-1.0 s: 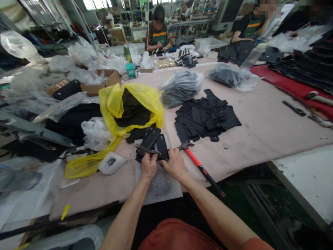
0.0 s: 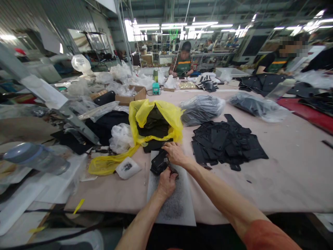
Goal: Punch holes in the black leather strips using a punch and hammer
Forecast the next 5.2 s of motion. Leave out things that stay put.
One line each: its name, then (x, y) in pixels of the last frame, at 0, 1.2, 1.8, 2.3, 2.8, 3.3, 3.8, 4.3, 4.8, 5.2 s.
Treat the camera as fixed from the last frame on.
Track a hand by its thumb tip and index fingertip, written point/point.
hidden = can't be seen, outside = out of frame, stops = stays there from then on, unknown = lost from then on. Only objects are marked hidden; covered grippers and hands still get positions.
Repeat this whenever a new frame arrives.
red and black claw hammer: (218, 196) (218, 196) (218, 196) (218, 196) (218, 196) (218, 196) (219, 197) (215, 205) (223, 173) (226, 175)
metal hole punch: (171, 167) (170, 165) (175, 161) (176, 161) (177, 160) (177, 161) (181, 161) (182, 162) (182, 161) (183, 163)
black leather strip: (162, 156) (181, 184) (180, 183) (180, 183) (179, 182) (180, 183) (181, 187) stops
left hand: (174, 174)/(176, 170) (175, 171)/(176, 170) (181, 165)/(182, 164) (182, 165)/(183, 164) (182, 164)/(183, 163) (182, 165)/(184, 164) (182, 165)/(183, 164) stops
right hand: (168, 155)/(163, 150) (184, 185)/(188, 173) (184, 187)/(187, 173) (185, 187)/(188, 173) (185, 186)/(188, 173) (185, 186)/(188, 173) (208, 183)/(210, 174) (212, 193)/(213, 199) (225, 167)/(232, 175) (229, 167)/(235, 175)

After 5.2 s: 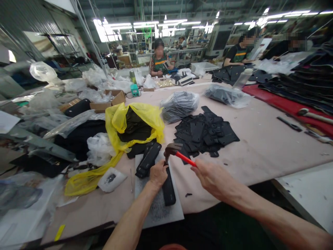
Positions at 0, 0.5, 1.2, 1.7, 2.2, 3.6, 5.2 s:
red and black claw hammer: (198, 167) (207, 169) (198, 185) (198, 185) (198, 185) (198, 185) hidden
metal hole punch: (166, 162) (164, 160) (156, 154) (154, 165) (154, 165) (160, 173) (168, 176)
black leather strip: (168, 186) (168, 186) (165, 183) (166, 182) (166, 166) stops
left hand: (165, 166)/(166, 165) (165, 166)/(166, 165) (161, 160)/(162, 159) (161, 169)/(163, 168) (161, 170)/(164, 168) (167, 176)/(169, 173) (167, 178)/(169, 176)
right hand: (196, 161)/(202, 167) (200, 167)/(203, 175) (167, 186)/(169, 171) (167, 197)/(169, 176) (165, 182)/(170, 165) (170, 182)/(172, 169) unknown

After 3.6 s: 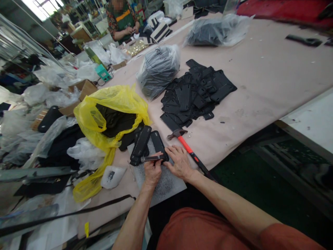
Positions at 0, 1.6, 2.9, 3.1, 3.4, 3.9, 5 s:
metal hole punch: (152, 158) (162, 157) (158, 155) (156, 155) (145, 154) (148, 156) (148, 157)
left hand: (160, 158)/(162, 155) (161, 160)/(163, 158) (161, 159)/(162, 154) (159, 158)/(161, 153) (153, 156)/(153, 154) (153, 160)/(155, 156) (154, 161)/(155, 156)

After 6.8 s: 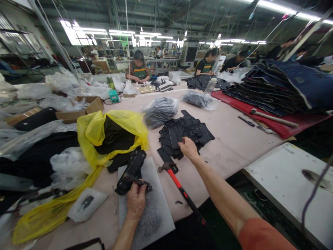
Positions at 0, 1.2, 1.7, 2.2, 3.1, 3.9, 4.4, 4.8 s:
black leather strip: (167, 159) (168, 159) (179, 137) (180, 139) (185, 138) stops
black leather strip: hidden hidden hidden hidden (134, 169) (161, 171) (159, 184) (157, 196)
right hand: (180, 144)/(181, 140) (181, 166)/(178, 165) (181, 145)/(184, 138) (173, 151)/(168, 146) (142, 157)/(144, 158) (162, 154)/(162, 156) (163, 166)/(162, 167) (157, 173)/(157, 175)

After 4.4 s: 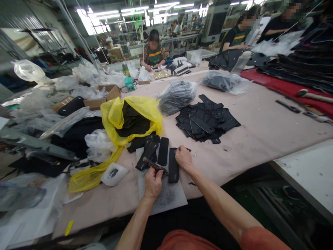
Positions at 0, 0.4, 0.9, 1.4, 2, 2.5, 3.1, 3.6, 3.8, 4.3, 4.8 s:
metal hole punch: (155, 165) (153, 161) (157, 157) (162, 157) (162, 157) (164, 158) (161, 158) (159, 157) (160, 156) (162, 157) (168, 157)
black leather strip: (173, 165) (171, 175) (173, 179) (173, 179) (172, 179) (173, 180) (172, 180) (171, 179) (171, 179) (172, 180) (174, 182)
left hand: (161, 170)/(161, 167) (160, 165)/(160, 163) (162, 161)/(163, 159) (167, 160)/(170, 159) (168, 160)/(170, 157) (170, 160)/(172, 158) (169, 159)/(171, 158) (167, 158)/(168, 157) (168, 157)/(168, 156) (169, 159)/(171, 158) (171, 160)/(173, 157)
right hand: (178, 150)/(177, 150) (171, 155)/(171, 157) (175, 160)/(173, 161) (177, 172)/(175, 165) (177, 172)/(176, 164) (178, 172)/(176, 164) (178, 172)/(177, 164) (178, 172)/(177, 164) (178, 172)/(177, 164) (178, 172)/(177, 164) (186, 171)/(186, 164)

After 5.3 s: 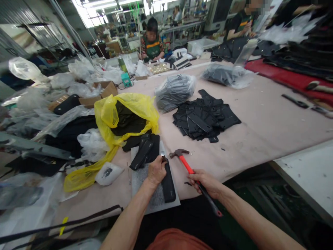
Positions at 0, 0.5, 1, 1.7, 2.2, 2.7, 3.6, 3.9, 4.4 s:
red and black claw hammer: (197, 180) (224, 155) (205, 162) (201, 166) (199, 165) stops
metal hole punch: (163, 158) (165, 156) (164, 157) (162, 156) (152, 149) (152, 160) (153, 165) (153, 167) (158, 166)
black leather strip: (168, 182) (168, 182) (168, 182) (168, 182) (166, 179) (167, 179) (163, 159) stops
left hand: (164, 162)/(166, 160) (163, 162)/(165, 161) (163, 162)/(165, 161) (164, 162)/(166, 159) (158, 155)/(160, 155) (159, 165)/(162, 163) (160, 168)/(163, 166) (161, 169)/(163, 167) (163, 170)/(167, 167)
right hand: (188, 177)/(189, 177) (211, 155)/(211, 160) (196, 166)/(205, 173) (196, 163)/(196, 161) (166, 183)/(167, 167) (164, 197)/(169, 174) (164, 177)/(167, 160) stops

